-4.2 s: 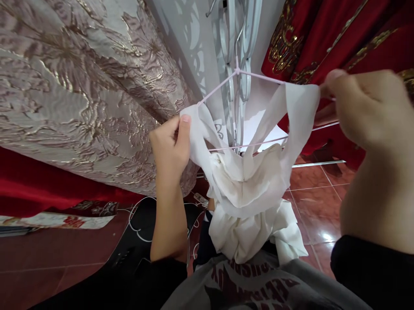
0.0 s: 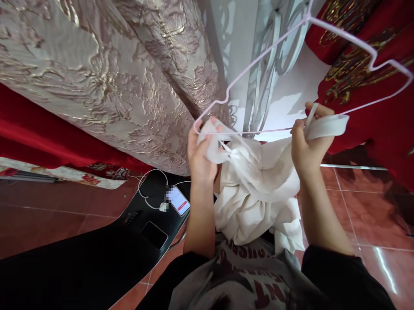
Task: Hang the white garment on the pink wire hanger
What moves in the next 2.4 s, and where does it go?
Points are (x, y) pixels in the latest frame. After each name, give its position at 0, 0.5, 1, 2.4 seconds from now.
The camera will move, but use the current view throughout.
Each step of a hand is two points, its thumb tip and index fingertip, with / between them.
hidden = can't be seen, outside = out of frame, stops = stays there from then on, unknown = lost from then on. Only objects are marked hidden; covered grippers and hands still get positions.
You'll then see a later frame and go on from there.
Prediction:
white garment: (256, 185) (255, 187) (260, 188) (265, 184)
pink wire hanger: (307, 76) (301, 79) (302, 76) (285, 72)
left hand: (210, 133)/(202, 122) (209, 98)/(201, 63) (230, 86)/(224, 84) (225, 86)/(224, 89)
right hand: (298, 123)/(308, 104) (290, 127)/(298, 108) (309, 126)/(315, 110) unknown

